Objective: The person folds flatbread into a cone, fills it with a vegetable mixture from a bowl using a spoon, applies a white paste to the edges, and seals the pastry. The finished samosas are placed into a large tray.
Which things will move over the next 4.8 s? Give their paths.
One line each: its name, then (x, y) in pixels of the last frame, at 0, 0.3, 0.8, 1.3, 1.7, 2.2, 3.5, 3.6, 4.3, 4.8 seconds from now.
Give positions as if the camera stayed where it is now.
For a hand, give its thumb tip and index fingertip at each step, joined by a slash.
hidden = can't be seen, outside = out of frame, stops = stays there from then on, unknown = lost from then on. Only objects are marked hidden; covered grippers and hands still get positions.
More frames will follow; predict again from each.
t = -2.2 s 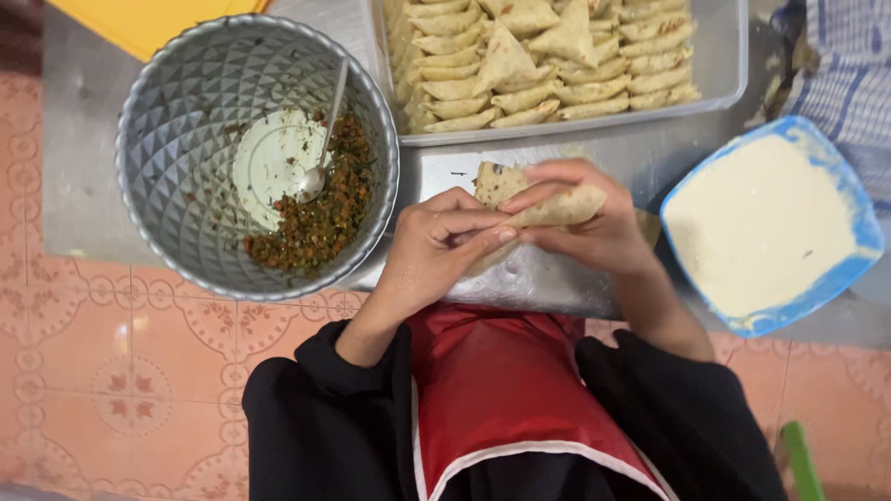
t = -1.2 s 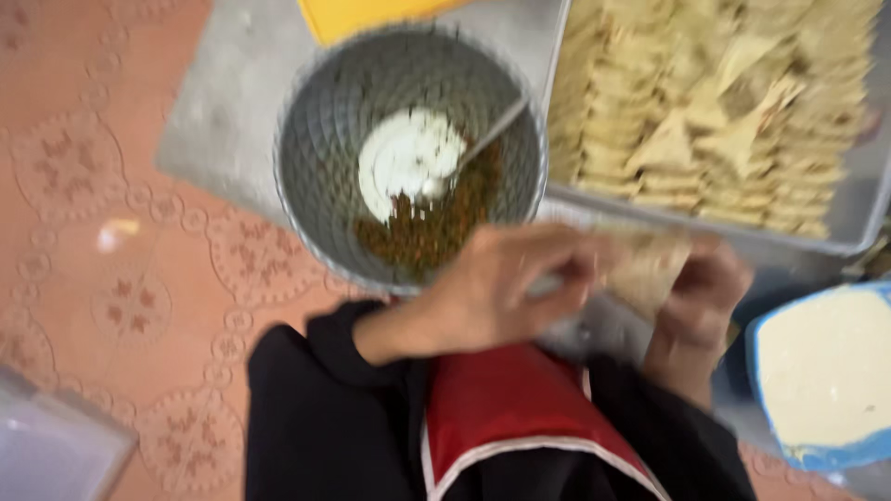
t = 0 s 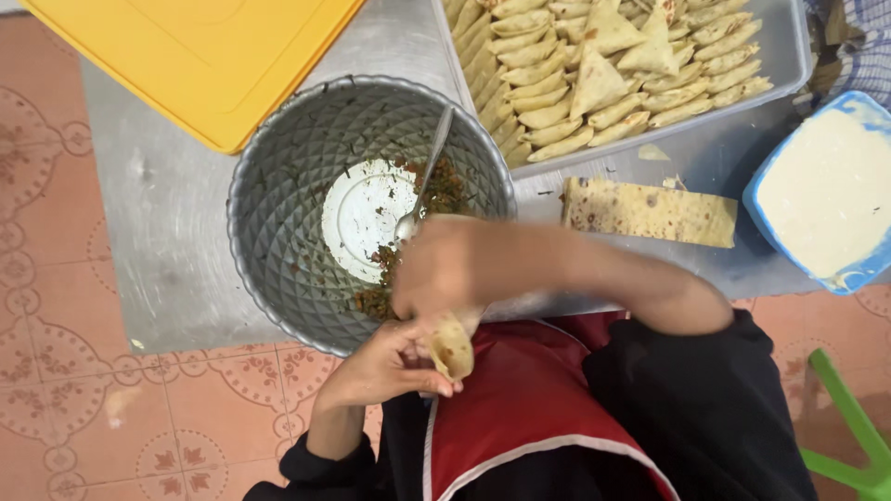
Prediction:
flatbread wrapper folded into a samosa: (451, 345) (321, 340) (289, 325) (356, 272) (384, 260) (451, 277) (691, 247) (682, 251) (636, 273) (649, 311)
metal spoon: (425, 178) (420, 203) (433, 243) (442, 215) (450, 245) hidden (524, 236) stops
left hand: (449, 384)/(458, 343) (384, 372)/(375, 348) (341, 285)/(284, 289) (399, 277)/(373, 259) (449, 291)/(402, 252) (482, 298)/(467, 266) (706, 275)/(701, 243) (686, 282)/(688, 256) (680, 275)/(655, 253) (640, 321)/(654, 315)
right hand: (435, 313)/(415, 306) (449, 179)/(441, 182) (454, 234)/(428, 232) (484, 217)/(466, 211) (517, 245)/(501, 237) (514, 316)/(491, 241) (704, 270)/(717, 239) (696, 269)/(709, 234) (665, 294)/(706, 240) (684, 280)/(679, 244)

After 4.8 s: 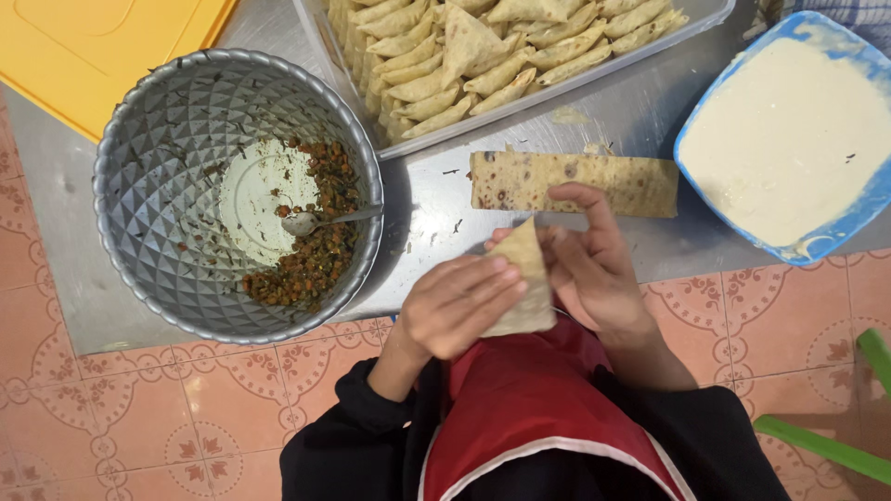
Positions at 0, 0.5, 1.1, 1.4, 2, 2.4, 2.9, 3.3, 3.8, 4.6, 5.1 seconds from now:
flatbread wrapper folded into a samosa: (519, 278) (536, 253) (547, 262) (535, 239) (538, 229) (546, 244) (546, 256) (538, 263) (518, 234) (527, 248) (507, 238)
left hand: (512, 290)/(521, 282) (504, 274)/(500, 256) (546, 296)/(545, 249) (545, 272)/(534, 223) (555, 253)/(552, 203) (560, 274)/(558, 204) (556, 301)/(560, 225) (550, 307)/(561, 226) (523, 283)/(529, 192) (530, 299)/(535, 213) (511, 292)/(516, 196)
right hand: (556, 238)/(553, 194) (540, 265)/(581, 215) (690, 179)/(731, 136) (777, 182)/(770, 168) (752, 245)/(666, 220) (558, 273)/(558, 176) (577, 299)/(556, 193) (668, 306)/(575, 248) (559, 321)/(539, 266) (854, 262)/(695, 226) (698, 253)/(590, 262)

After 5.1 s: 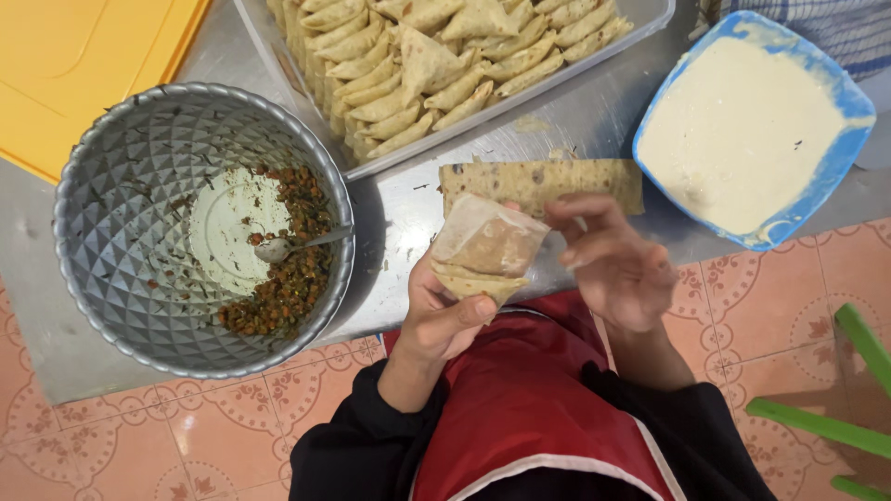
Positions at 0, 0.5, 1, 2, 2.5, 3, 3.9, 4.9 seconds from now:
flatbread wrapper folded into a samosa: (484, 252) (473, 226) (519, 264) (481, 266) (475, 241) (443, 21) hidden hidden
brown-spotted flatbread wrapper folded into a samosa: hidden hidden hidden hidden hidden (518, 202) (480, 243) (489, 231)
stack of flatbread strips: (542, 188) (542, 188) (542, 188) (542, 188) (542, 188) (542, 188) (538, 215) (508, 228)
left hand: (491, 305)/(490, 210) (494, 274)/(443, 171) (509, 306)/(505, 245) (498, 304)/(510, 291) (497, 255)/(450, 205) (441, 230)/(438, 212) (453, 262)/(444, 236) (483, 274)/(474, 253)
right hand: (667, 254)/(566, 269) (563, 264)/(564, 212) (534, 250)/(566, 183) (538, 280)/(516, 212) (523, 247)/(544, 216) (501, 26)/outside (470, 276)/(491, 227) (500, 267)/(512, 231)

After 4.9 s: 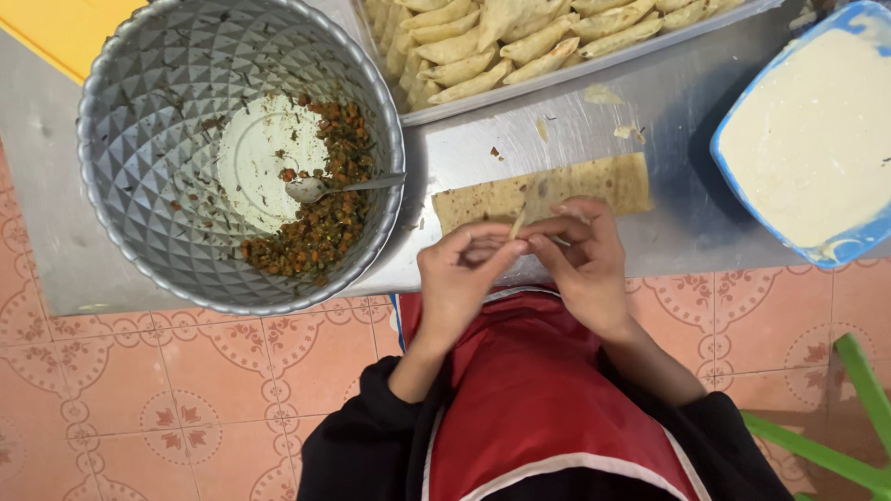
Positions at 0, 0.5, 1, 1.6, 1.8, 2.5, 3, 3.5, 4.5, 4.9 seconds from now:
brown-spotted flatbread wrapper folded into a samosa: (536, 206) (538, 212) (529, 232) (719, 234) (558, 232) (544, 209) (471, 232) (403, 298) (150, 283) (210, 247)
metal spoon: (345, 186) (345, 186) (345, 186) (345, 186) (345, 186) (345, 186) (345, 186) (345, 186) (309, 190) (260, 199)
left hand: (520, 251)/(513, 227) (516, 260)/(520, 240) (513, 249)/(518, 247) (514, 253)/(517, 222) (563, 251)/(559, 201) (499, 238)/(498, 213) (452, 249)/(444, 208) (391, 333)/(386, 290) (258, 262)/(203, 255) (295, 252)/(242, 227)
right hand: (534, 245)/(555, 209) (534, 247)/(561, 201) (539, 246)/(562, 204) (758, 234)/(801, 213) (580, 243)/(626, 196) (529, 213)/(552, 173) (499, 227)/(519, 147) (480, 242)/(456, 239) (353, 143)/(344, 158) (328, 152)/(312, 144)

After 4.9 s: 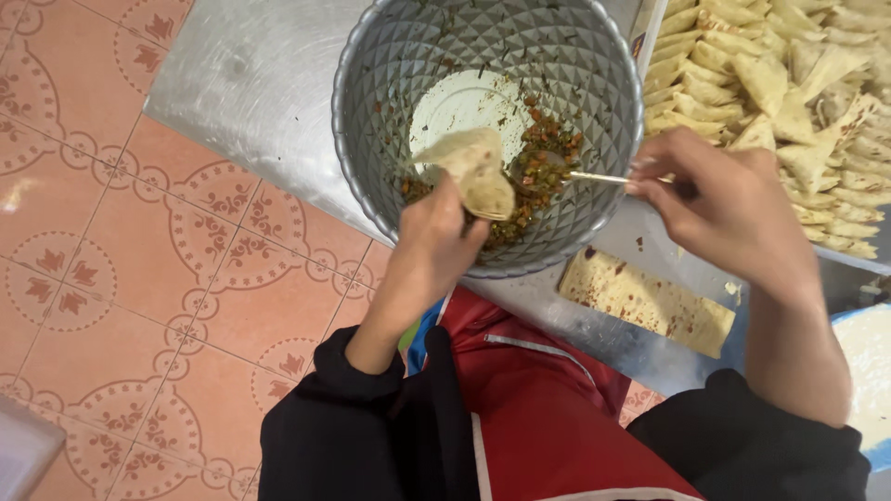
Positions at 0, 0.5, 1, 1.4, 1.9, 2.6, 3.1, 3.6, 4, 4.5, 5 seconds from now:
brown-spotted flatbread wrapper folded into a samosa: (468, 170) (488, 165) (453, 151) (459, 153) (520, 177) (553, 183) (562, 176) (565, 164) (533, 171) (566, 187) (645, 299)
metal spoon: (585, 175) (611, 187) (552, 208) (580, 191) (596, 146) (495, 114) stops
left hand: (487, 215)/(472, 167) (535, 209)/(511, 152) (484, 187)/(451, 142) (484, 194)/(456, 144) (530, 227)/(517, 164) (552, 237)/(542, 174) (559, 211)/(518, 183) (561, 208)/(569, 186) (558, 222)/(547, 188) (576, 241)/(578, 213) (609, 336)/(634, 324)
right hand: (638, 177)/(640, 165) (662, 222)/(666, 221) (615, 206)/(597, 199) (632, 188)/(639, 176) (683, 191)/(705, 195) (569, 210)/(551, 180) (578, 188)/(576, 163) (593, 204)/(589, 178) (618, 202)/(573, 164) (592, 245)/(660, 196) (660, 277)/(697, 224)

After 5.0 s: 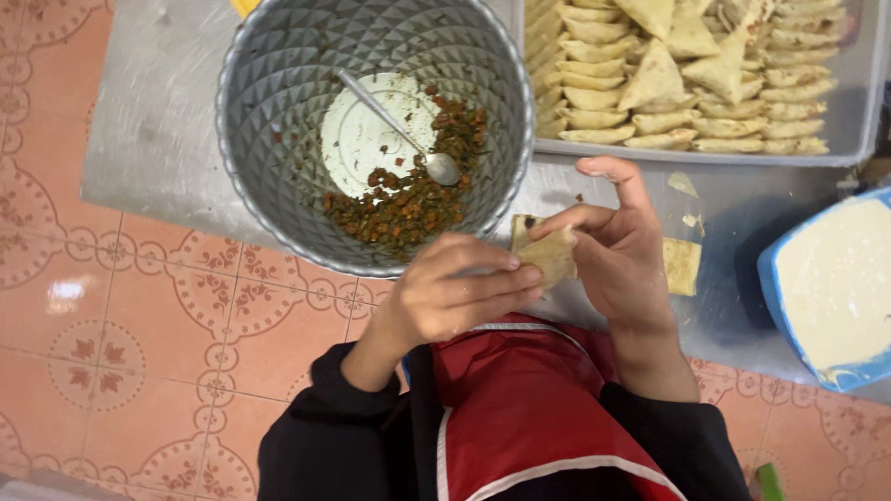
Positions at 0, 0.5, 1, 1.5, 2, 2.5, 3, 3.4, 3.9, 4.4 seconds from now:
brown-spotted flatbread wrapper folded into a samosa: (547, 257) (640, 297) (649, 319) (660, 236) (677, 265) (678, 269) (659, 252) (659, 256) (657, 282) (628, 259)
left hand: (515, 305)/(529, 288) (617, 309)/(607, 296) (623, 339)/(651, 301) (657, 267)/(666, 230) (658, 302)/(677, 256) (667, 298)/(682, 247) (654, 291)/(670, 216) (667, 293)/(680, 215) (658, 300)/(677, 248) (638, 288)/(661, 278)
right hand: (568, 230)/(585, 168) (630, 299)/(686, 263) (724, 310)/(771, 277) (840, 323)/(835, 336) (868, 296)/(724, 277) (691, 332)/(673, 269) (685, 271)/(730, 246) (672, 299)/(748, 255) (686, 286)/(751, 229) (687, 286)/(727, 231)

